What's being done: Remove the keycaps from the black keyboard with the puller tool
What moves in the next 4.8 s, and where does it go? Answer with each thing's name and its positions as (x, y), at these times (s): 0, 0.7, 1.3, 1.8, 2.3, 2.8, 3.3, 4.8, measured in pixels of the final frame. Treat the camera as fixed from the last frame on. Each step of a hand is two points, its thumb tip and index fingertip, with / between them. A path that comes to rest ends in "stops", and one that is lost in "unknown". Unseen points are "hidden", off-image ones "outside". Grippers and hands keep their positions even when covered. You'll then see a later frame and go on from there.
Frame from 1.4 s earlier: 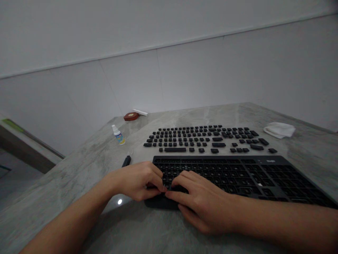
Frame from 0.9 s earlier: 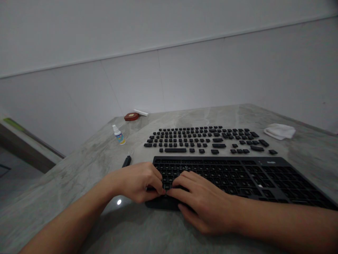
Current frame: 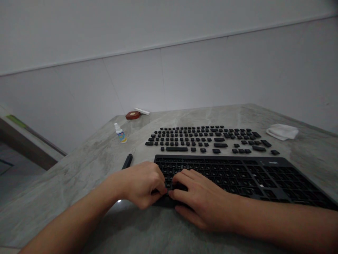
black keyboard: (234, 181) (234, 181) (234, 181) (232, 182) (216, 179) stops
small black keycap: (168, 192) (166, 194) (154, 189) (154, 189) (154, 189) (154, 189) (154, 189) hidden
small black keycap: (162, 149) (162, 149) (162, 149) (162, 149) (162, 149) (162, 149) (162, 148) (164, 188)
left hand: (160, 194)/(157, 203) (158, 198)/(153, 206) (161, 154)/(161, 149) (164, 161)/(162, 159) (158, 153)/(155, 157) (159, 148)/(161, 148) (162, 150)/(163, 152) (161, 189)/(158, 194)
right hand: (179, 207)/(173, 201) (176, 211)/(171, 198) (195, 209)/(189, 186) (192, 213)/(196, 215) (177, 212)/(181, 209) (177, 214)/(182, 210) (178, 214)/(182, 209) (182, 217)/(180, 205)

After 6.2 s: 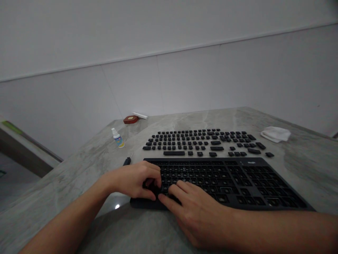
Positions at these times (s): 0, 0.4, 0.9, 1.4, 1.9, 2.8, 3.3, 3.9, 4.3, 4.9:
left hand: (155, 199)/(158, 193) (155, 198)/(157, 197) (154, 198)/(153, 197) (155, 200)/(152, 197) (157, 195)/(155, 197) (160, 194)/(158, 196) (163, 190)/(151, 193) (162, 189)/(150, 191) (153, 199)/(144, 191) (143, 198)/(136, 189)

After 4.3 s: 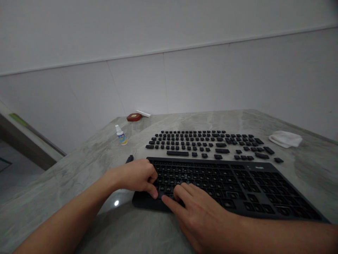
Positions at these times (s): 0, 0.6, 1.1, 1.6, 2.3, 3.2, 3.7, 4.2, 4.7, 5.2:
black spacebar keycap: (178, 153) (178, 153) (178, 153) (178, 153) (178, 153) (178, 153) (178, 154) (177, 154) (176, 156) (179, 171)
left hand: (156, 200)/(146, 190) (145, 198)/(138, 188) (146, 200)/(137, 188) (163, 198)/(147, 193) (156, 197)/(144, 189) (150, 195)/(141, 184) (171, 172)/(174, 157) (172, 170)/(173, 158) (171, 167)/(172, 159) (171, 176)/(178, 177)
right hand: (181, 220)/(162, 199) (182, 219)/(160, 196) (180, 216)/(161, 193) (181, 217)/(161, 192) (179, 216)/(163, 201) (180, 217)/(161, 200) (179, 218)/(163, 201) (187, 202)/(174, 200) (187, 205)/(179, 207) (206, 195)/(196, 188)

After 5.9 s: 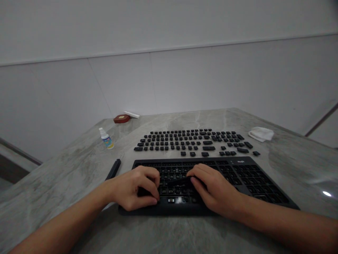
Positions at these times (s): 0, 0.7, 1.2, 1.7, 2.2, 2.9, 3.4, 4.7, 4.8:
black spacebar keycap: (180, 181) (185, 182) (177, 185) (174, 181) (172, 190) (171, 198) stops
left hand: (158, 201)/(160, 206) (157, 204)/(163, 206) (170, 191)/(169, 185) (165, 185)/(167, 177) (162, 198)/(163, 192) (161, 213)/(164, 199) (158, 206)/(168, 196) (160, 204)/(168, 202) (159, 204)/(168, 202)
right hand: (195, 179)/(187, 180) (198, 177)/(188, 178) (189, 183)/(183, 184) (188, 188)/(182, 179) (187, 194)/(184, 189) (189, 205)/(180, 200) (191, 204)/(179, 199) (191, 202)/(181, 205) (191, 202)/(181, 205)

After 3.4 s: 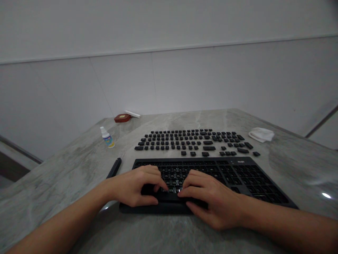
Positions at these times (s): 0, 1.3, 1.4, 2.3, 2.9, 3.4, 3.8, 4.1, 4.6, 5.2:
left hand: (159, 205)/(168, 195) (160, 202)/(168, 201) (160, 202)/(168, 201) (159, 204)/(167, 204) (160, 202)/(165, 204) (158, 207)/(160, 206) (157, 202)/(169, 198) (156, 197)/(170, 192) (164, 200)/(162, 198) (158, 197)/(161, 198)
right hand: (191, 203)/(179, 198) (191, 201)/(181, 204) (191, 201)/(181, 204) (193, 203)/(184, 206) (195, 206)/(187, 211) (194, 208)/(185, 207) (195, 207)/(182, 205) (191, 203)/(184, 203) (240, 149)/(253, 160) (237, 153)/(251, 163)

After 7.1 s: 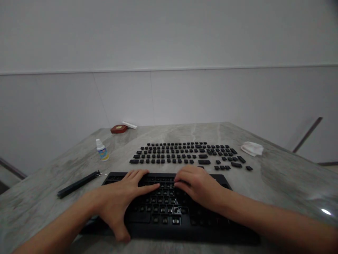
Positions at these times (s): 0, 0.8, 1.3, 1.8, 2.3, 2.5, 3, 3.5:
small black keycap: hidden (171, 223) (165, 223) (164, 222) (165, 221) (164, 221) (165, 222) (166, 224)
left hand: (121, 252)/(158, 184) (139, 252)/(167, 185) (164, 230)/(164, 222) (161, 228)/(163, 221) (161, 227)/(164, 220) (162, 228)/(165, 222) (162, 227)/(161, 230) (162, 232)/(159, 234)
right hand: (176, 184)/(176, 184) (171, 228)/(173, 223) (168, 229)/(168, 230) (169, 226)/(167, 229) (171, 225)/(167, 230) (172, 228)/(167, 231) (172, 232)/(169, 235) (173, 240)/(175, 243)

